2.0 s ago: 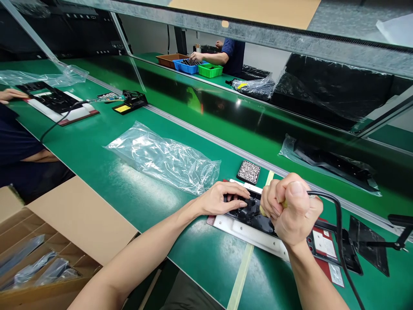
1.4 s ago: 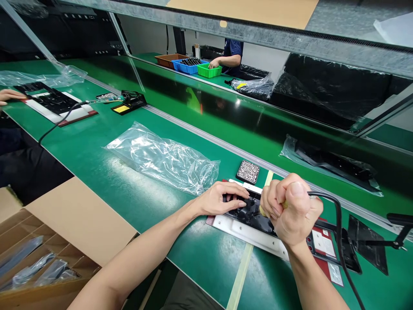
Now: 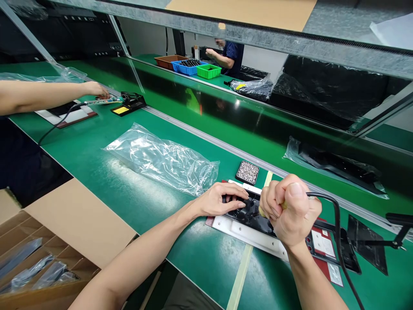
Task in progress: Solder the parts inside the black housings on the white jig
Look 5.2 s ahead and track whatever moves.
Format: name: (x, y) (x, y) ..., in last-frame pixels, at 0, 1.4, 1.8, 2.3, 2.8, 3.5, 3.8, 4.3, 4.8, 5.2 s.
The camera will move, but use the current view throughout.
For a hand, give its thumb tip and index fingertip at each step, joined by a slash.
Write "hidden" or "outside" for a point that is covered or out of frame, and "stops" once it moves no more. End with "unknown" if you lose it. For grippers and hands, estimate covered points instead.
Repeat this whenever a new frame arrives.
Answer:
yellow-handled soldering iron: (263, 210) (265, 210) (266, 210) (266, 209) (264, 210) (264, 210) (264, 210) (265, 207) (280, 195) (274, 193)
right hand: (286, 179)/(283, 205) (289, 177)/(284, 204) (287, 178)/(285, 204) (287, 176)/(283, 203) (285, 177)/(280, 204) (286, 177)/(281, 204) (282, 179)/(277, 205) (286, 175)/(286, 200) (327, 159)/(313, 188) (309, 158)/(299, 187)

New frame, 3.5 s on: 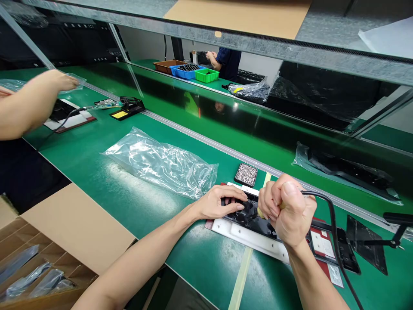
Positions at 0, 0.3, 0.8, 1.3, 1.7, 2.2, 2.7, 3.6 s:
yellow-handled soldering iron: (261, 212) (261, 211) (263, 209) (277, 197) (271, 194) stops
right hand: (282, 179)/(279, 206) (278, 180)/(274, 207) (282, 177)/(283, 201) (320, 160)/(308, 189) (304, 159)/(295, 188) (296, 159)/(289, 186) (296, 158)/(286, 187) (281, 161)/(272, 182)

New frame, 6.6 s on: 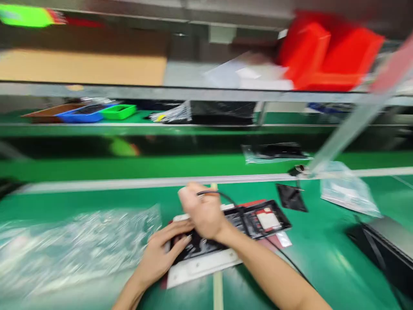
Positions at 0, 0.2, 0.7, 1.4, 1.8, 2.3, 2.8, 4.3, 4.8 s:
yellow-handled soldering iron: (194, 215) (189, 221) (183, 223) (183, 222) (183, 221) (183, 221) (183, 220) hidden hidden
right hand: (176, 190)/(184, 209) (182, 187)/(194, 206) (180, 185)/(195, 206) stops

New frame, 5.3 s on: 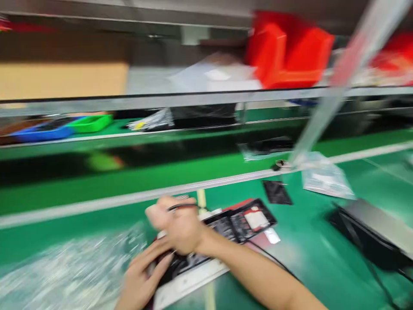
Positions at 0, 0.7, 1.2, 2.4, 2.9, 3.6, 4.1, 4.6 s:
yellow-handled soldering iron: (169, 231) (168, 235) (156, 243) (153, 241) (151, 242) (151, 242) (150, 242) (153, 241)
right hand: (148, 206)/(161, 222) (156, 203)/(172, 221) (146, 203)/(166, 222) (147, 199)/(167, 219) (143, 201)/(167, 218) (146, 200)/(167, 219) (144, 202)/(167, 221) (147, 200)/(168, 219)

